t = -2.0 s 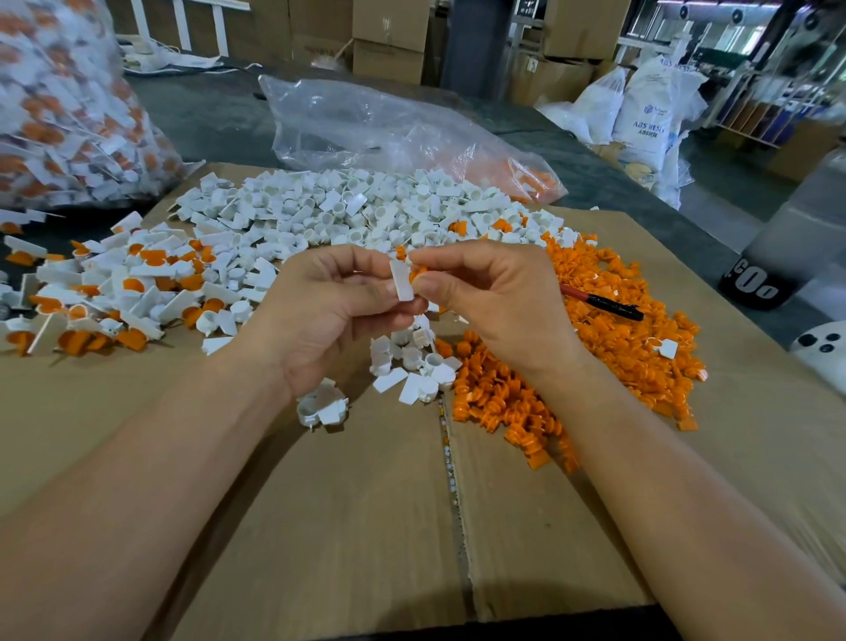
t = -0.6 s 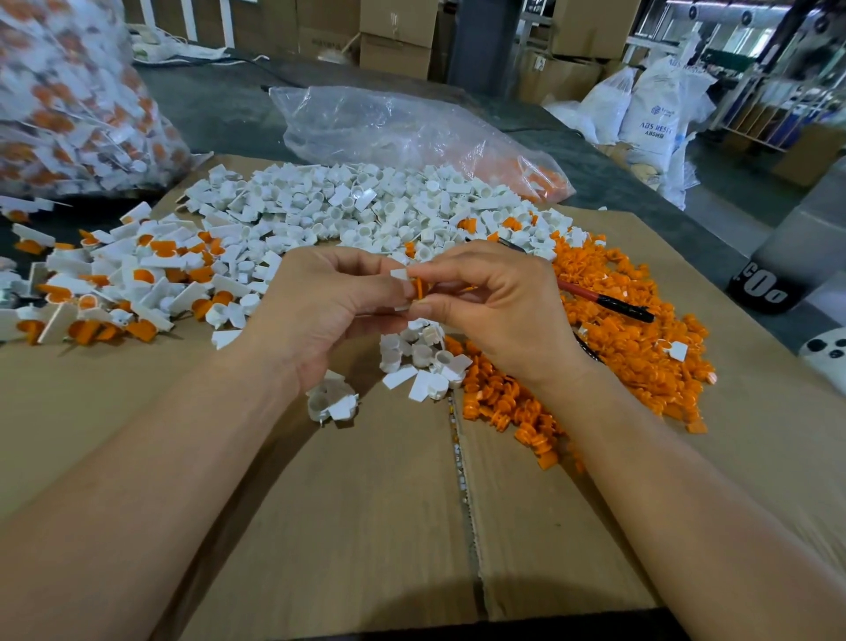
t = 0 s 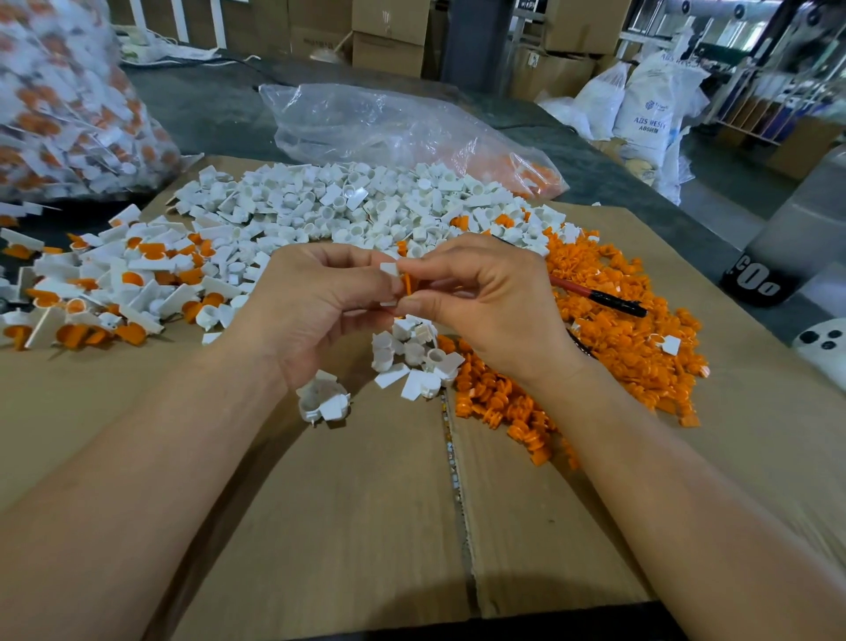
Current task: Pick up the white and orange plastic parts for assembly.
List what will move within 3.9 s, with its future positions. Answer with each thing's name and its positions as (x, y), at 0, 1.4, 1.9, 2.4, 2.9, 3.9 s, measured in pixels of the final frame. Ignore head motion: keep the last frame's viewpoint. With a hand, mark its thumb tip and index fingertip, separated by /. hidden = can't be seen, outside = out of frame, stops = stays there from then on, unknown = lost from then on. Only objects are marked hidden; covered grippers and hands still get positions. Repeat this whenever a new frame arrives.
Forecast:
right hand: (394, 300)/(394, 240) (403, 295)/(394, 233) (405, 289)/(402, 235) (402, 298)/(401, 250) (410, 279)/(414, 239) (411, 287)/(399, 259)

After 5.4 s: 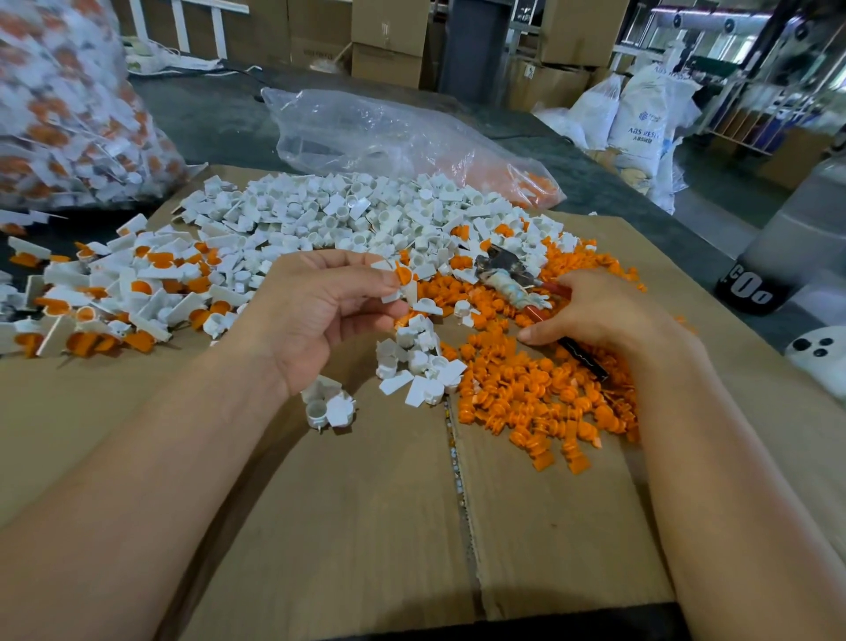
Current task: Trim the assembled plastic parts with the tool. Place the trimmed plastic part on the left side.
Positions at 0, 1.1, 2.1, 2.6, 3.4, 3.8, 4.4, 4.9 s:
red-handled cutting pliers: (526, 301) (456, 270) (442, 280) (439, 281) (506, 261) (521, 279) (523, 282) (577, 299)
white plastic part: (386, 272) (355, 231) (346, 238) (343, 241) (287, 213) (238, 229) hidden hidden
orange plastic cap: (403, 275) (374, 231) (364, 236) (361, 237) (272, 205) hidden hidden hidden
left hand: (402, 287)/(395, 274) (372, 238)/(365, 233) (363, 245)/(355, 242) (357, 247)/(352, 244) (286, 211)/(302, 226) (245, 206)/(248, 201) (374, 340)/(412, 326) (405, 296)/(407, 286)
right hand: (513, 334)/(549, 285) (440, 293)/(443, 276) (427, 308)/(465, 317) (426, 306)/(463, 318) (486, 280)/(511, 258) (498, 299)/(540, 274) (490, 296)/(537, 276) (448, 322)/(444, 319)

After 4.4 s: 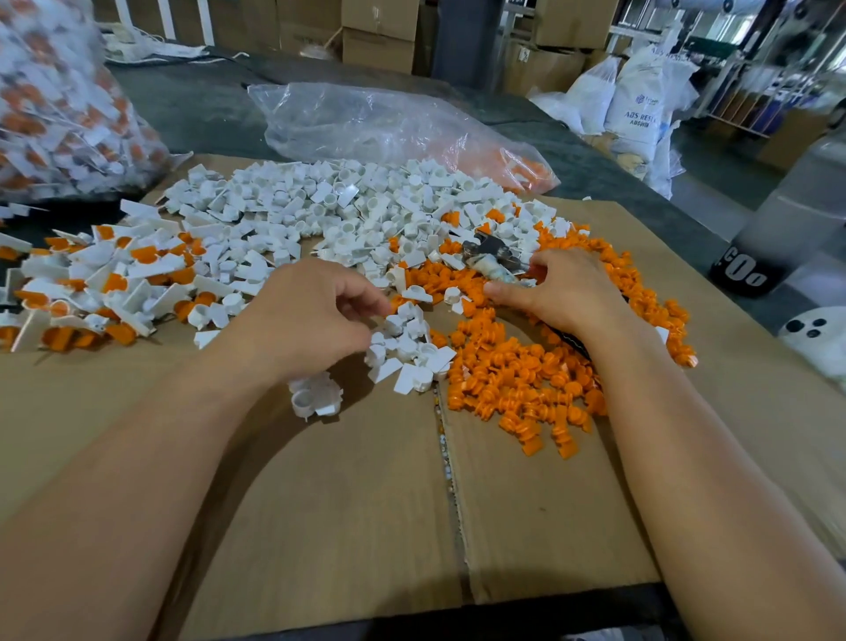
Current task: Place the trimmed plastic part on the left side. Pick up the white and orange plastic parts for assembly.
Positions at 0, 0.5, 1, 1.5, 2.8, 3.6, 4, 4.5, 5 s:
red-handled cutting pliers: (513, 267) (563, 279) stops
white plastic part: hidden (389, 281) (398, 262) (397, 263) (394, 272) (383, 263) (383, 263) (381, 263) (381, 256)
left hand: (362, 329)/(400, 313) (393, 284)/(393, 273) (385, 275)/(391, 258) (398, 288)/(408, 257) (394, 273)/(391, 267) (395, 273)/(397, 263) (396, 277)/(392, 270) (393, 278)/(392, 274) (395, 273)/(391, 263)
right hand: (481, 283)/(529, 262) (437, 309)/(434, 306) (432, 310)/(435, 315) (416, 276)/(406, 254) (405, 287)/(394, 270) (397, 288)/(389, 244) (398, 290)/(393, 242) (397, 285)/(399, 226) (395, 295)/(396, 222)

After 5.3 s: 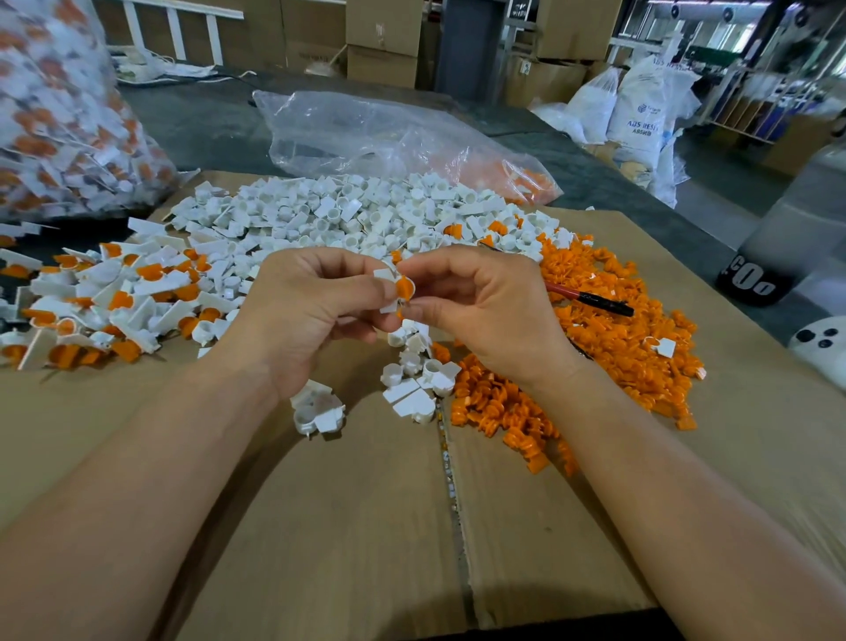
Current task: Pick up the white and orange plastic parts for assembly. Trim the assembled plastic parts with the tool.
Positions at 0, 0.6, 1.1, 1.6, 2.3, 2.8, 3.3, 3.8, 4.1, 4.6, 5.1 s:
red-handled cutting pliers: (562, 291) (562, 291) (562, 291) (562, 291) (562, 291) (523, 296) (481, 217) (444, 254) (456, 245) (417, 266) (423, 266)
white plastic part: (386, 279) (387, 282) (389, 283) (391, 283) (381, 281) (382, 284) (353, 248) (321, 228) (325, 228) stops
orange plastic cap: (404, 288) (407, 290) (407, 292) (410, 294) (400, 287) (400, 290) (375, 249) (342, 226) stops
left hand: (397, 292)/(394, 287) (403, 299)/(398, 289) (404, 300)/(398, 292) (405, 302)/(403, 292) (395, 297)/(390, 285) (394, 298)/(392, 286) (369, 257)/(361, 249) (337, 231)/(330, 227) (344, 234)/(334, 230) (338, 229)/(334, 225) (341, 226)/(337, 224)
right hand: (400, 309)/(394, 270) (399, 312)/(390, 269) (401, 310)/(392, 257) (403, 310)/(394, 270) (510, 285)/(536, 243) (514, 332)/(540, 283) (489, 259)/(483, 208) (445, 279)/(447, 248) (455, 276)/(462, 259) (415, 306)/(433, 312) (417, 304)/(437, 303)

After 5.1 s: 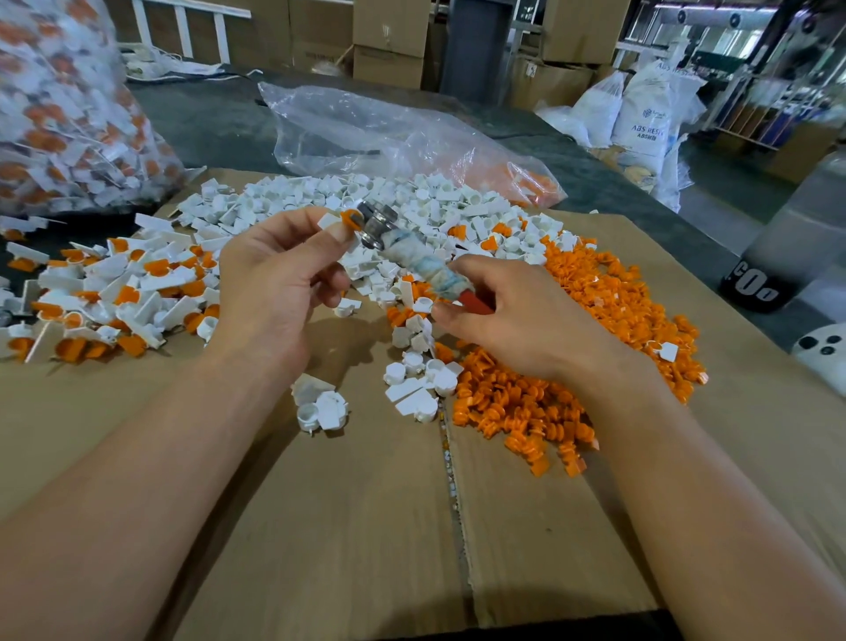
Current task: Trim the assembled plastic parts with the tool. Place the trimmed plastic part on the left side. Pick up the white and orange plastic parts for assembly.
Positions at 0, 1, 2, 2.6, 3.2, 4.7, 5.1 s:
red-handled cutting pliers: (430, 266) (414, 274) (526, 265) (527, 286) (565, 288) stops
white plastic part: (330, 221) (321, 233) (214, 209) hidden hidden hidden hidden
white plastic part: (346, 307) (346, 307) (346, 307) (344, 315) (375, 287) (410, 281) (417, 286)
left hand: (347, 225)/(343, 222) (337, 235)/(332, 236) (216, 201)/(226, 198) (336, 297)/(350, 288) (371, 271)/(372, 264) (415, 303)/(412, 278) (424, 309)/(426, 282)
right hand: (421, 304)/(441, 303) (414, 304)/(442, 317) (507, 289)/(554, 269) (501, 315)/(553, 271) (454, 333)/(426, 316) (418, 270)/(421, 274) (419, 278)/(427, 292)

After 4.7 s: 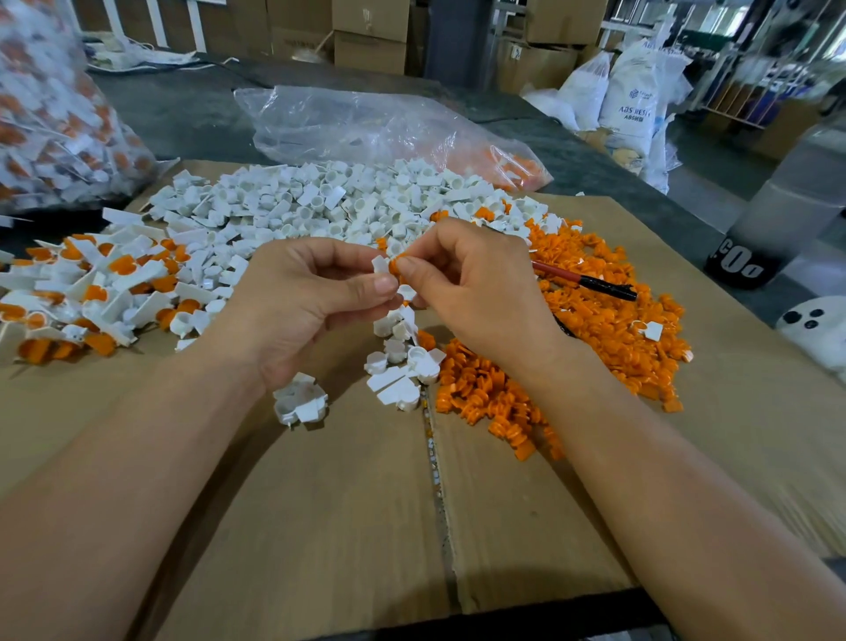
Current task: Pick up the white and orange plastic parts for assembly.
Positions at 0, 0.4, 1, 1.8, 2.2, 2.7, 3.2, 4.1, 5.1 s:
white plastic part: (382, 267) (387, 271) (388, 283) (370, 270) (369, 270) (371, 274) (366, 275) (363, 275) (366, 265)
orange plastic cap: (395, 266) (397, 270) (400, 280) (389, 277) stops
left hand: (392, 290)/(390, 265) (400, 296)/(402, 269) (400, 301)/(405, 274) (381, 286)/(384, 276) (382, 284)/(382, 276) (386, 293)/(385, 282) (387, 294)/(374, 284) (380, 298)/(371, 287) (388, 284)/(375, 279)
right hand: (395, 257)/(400, 261) (397, 265)/(407, 279) (393, 280)/(409, 296) (374, 293)/(373, 257) (386, 287)/(374, 252) (381, 290)/(375, 260) (382, 289)/(375, 262) (375, 303)/(366, 260) (390, 282)/(379, 252)

